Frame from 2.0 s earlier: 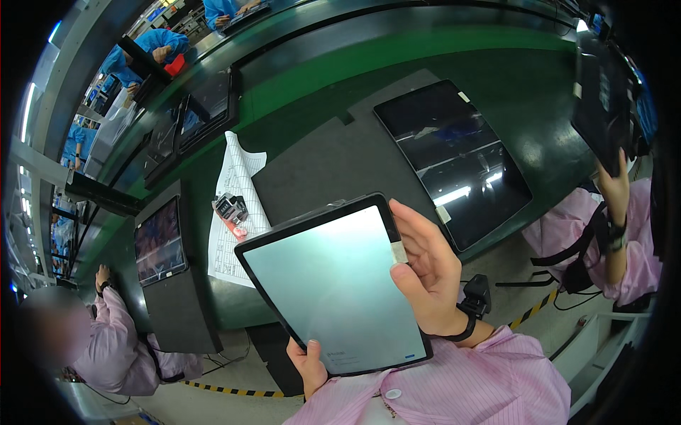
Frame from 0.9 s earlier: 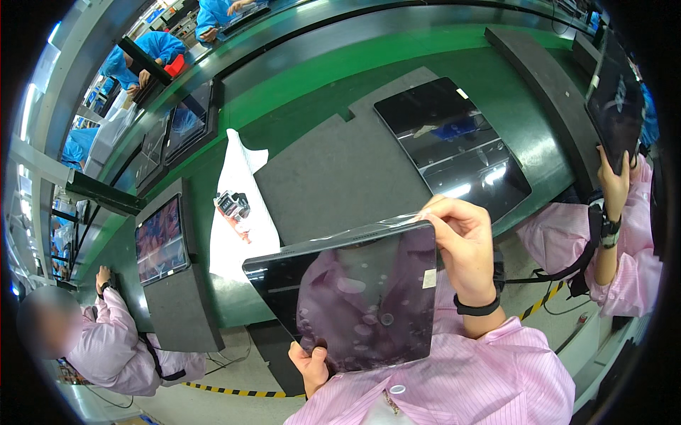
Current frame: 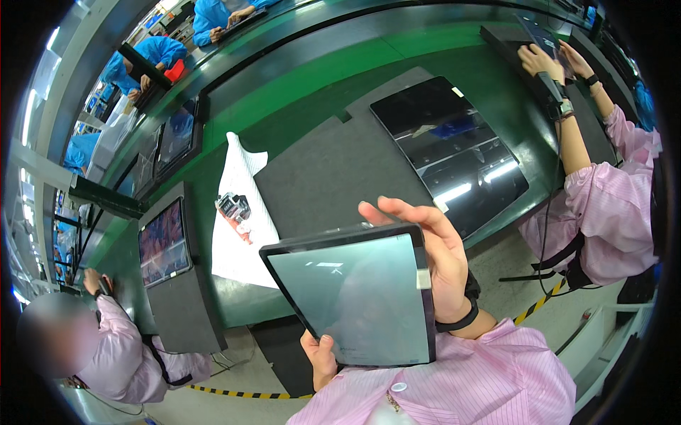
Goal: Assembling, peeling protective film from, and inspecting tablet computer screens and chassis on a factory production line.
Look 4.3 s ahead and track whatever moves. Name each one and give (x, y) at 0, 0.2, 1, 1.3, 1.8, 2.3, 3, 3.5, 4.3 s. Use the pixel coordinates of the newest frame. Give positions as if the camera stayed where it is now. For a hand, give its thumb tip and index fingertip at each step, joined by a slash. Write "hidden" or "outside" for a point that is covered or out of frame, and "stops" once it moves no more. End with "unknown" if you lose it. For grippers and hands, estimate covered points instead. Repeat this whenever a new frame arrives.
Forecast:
black tablet with protective film: (356, 297) (344, 292) (461, 330) (462, 320) (474, 311) (476, 310) (463, 325) (405, 363) (500, 322)
left hand: (325, 337)/(328, 320) (337, 369)/(328, 343) (396, 299)/(399, 288) (401, 302)/(395, 296) (422, 303)/(418, 296) (424, 304)/(422, 294) (418, 307)/(415, 300) (397, 351)/(408, 327) (450, 311)/(448, 302)
right hand: (437, 231)/(408, 213) (431, 320)/(420, 241) (490, 290)/(467, 309) (483, 286)/(462, 303) (485, 281)/(465, 294) (480, 289)/(459, 301) (455, 320)/(436, 287) (445, 365)/(436, 345) (469, 303)/(457, 271)

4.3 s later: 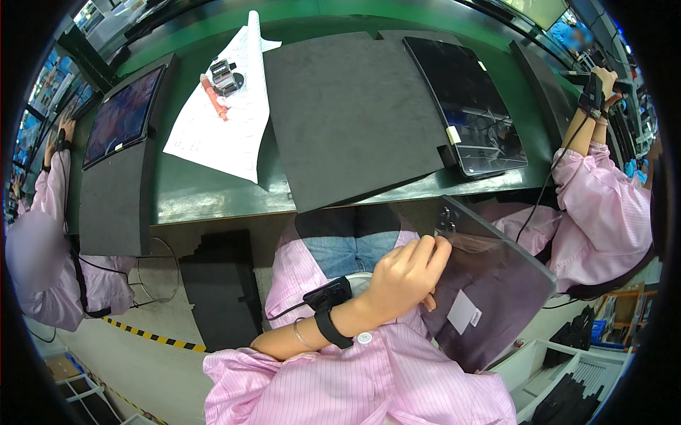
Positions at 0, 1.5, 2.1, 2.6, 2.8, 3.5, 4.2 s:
black tablet with protective film: (484, 285) (423, 298) (390, 251) (374, 264) (375, 262) (384, 263) (388, 276)
left hand: (435, 259)/(438, 245) (405, 230)/(413, 213) (357, 255)/(357, 239) (366, 250)/(358, 243) (367, 251)/(357, 241) (335, 240)/(359, 243) (341, 269)/(359, 257)
right hand: (450, 261)/(438, 226) (451, 278)/(441, 227) (422, 265)/(415, 263) (413, 271)/(419, 252) (412, 271)/(417, 252) (421, 276)/(434, 261) (442, 285)/(428, 276)

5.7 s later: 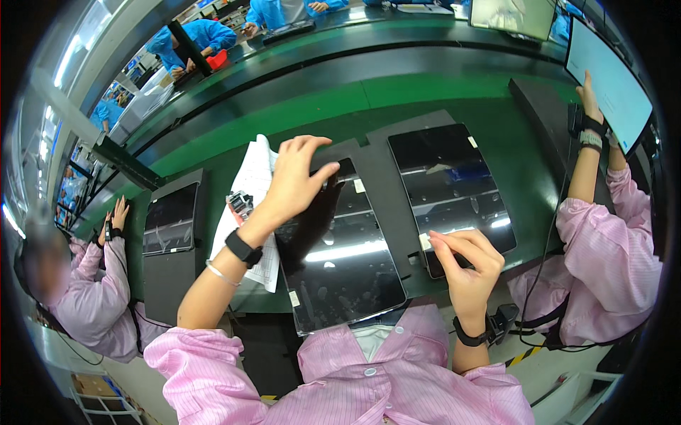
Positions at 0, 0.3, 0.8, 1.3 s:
left hand: (334, 167)/(327, 143) (353, 170)/(328, 140) stops
right hand: (434, 242)/(435, 231) (450, 240)/(451, 218) (434, 271)/(441, 247) (425, 268)/(433, 245)

